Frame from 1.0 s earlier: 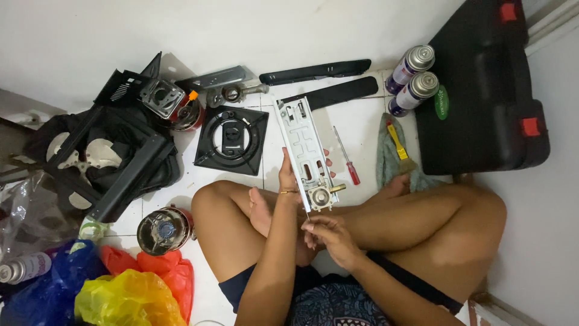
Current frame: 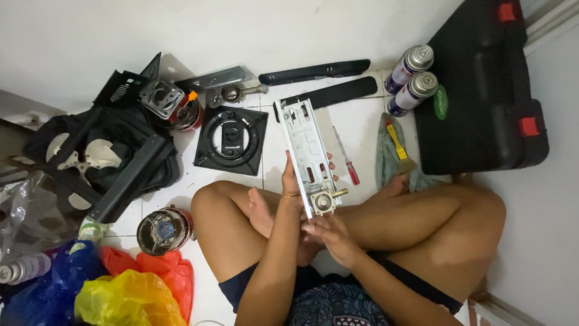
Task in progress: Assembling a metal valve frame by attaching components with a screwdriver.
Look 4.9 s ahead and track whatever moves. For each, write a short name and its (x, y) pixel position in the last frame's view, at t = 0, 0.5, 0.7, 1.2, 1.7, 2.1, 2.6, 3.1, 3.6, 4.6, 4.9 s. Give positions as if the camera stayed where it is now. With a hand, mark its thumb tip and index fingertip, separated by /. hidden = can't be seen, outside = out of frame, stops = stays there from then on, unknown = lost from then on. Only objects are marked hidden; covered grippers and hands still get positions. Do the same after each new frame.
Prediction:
silver metal valve frame: (307, 158) (306, 154) (301, 149) (301, 152) (308, 152) (306, 151) (288, 147) (283, 150) (291, 152) (297, 165) (298, 167)
left hand: (284, 150)/(327, 156) (283, 143)/(329, 150) (276, 147)/(319, 148) (275, 149)/(318, 149) (294, 137)/(332, 147) (281, 144)/(325, 148) (267, 147)/(295, 140) (262, 150)/(280, 155) (269, 153)/(297, 148) (274, 155)/(310, 152) (272, 150)/(303, 160)
right hand: (305, 226)/(309, 218) (302, 222)/(306, 218) (304, 226)/(304, 223) (310, 217)/(301, 222) (302, 218)/(305, 213) (306, 219)/(305, 215) (312, 215)/(309, 216) (324, 199)/(331, 186) (319, 211)/(318, 204) (341, 181)/(342, 184) (339, 187)/(340, 187)

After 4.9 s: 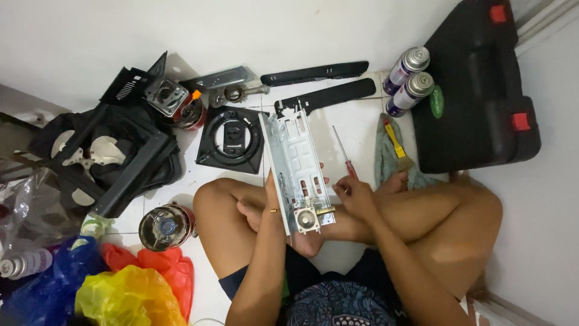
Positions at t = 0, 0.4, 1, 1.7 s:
silver metal valve frame: (296, 168) (289, 182) (299, 196) (308, 167)
left hand: (271, 152)/(301, 162) (271, 177)/(301, 168) (264, 181)/(318, 179) (276, 152)/(299, 147)
right hand: (337, 188)/(338, 189) (328, 213)/(337, 212) (324, 279)/(322, 233) (357, 178)/(334, 193)

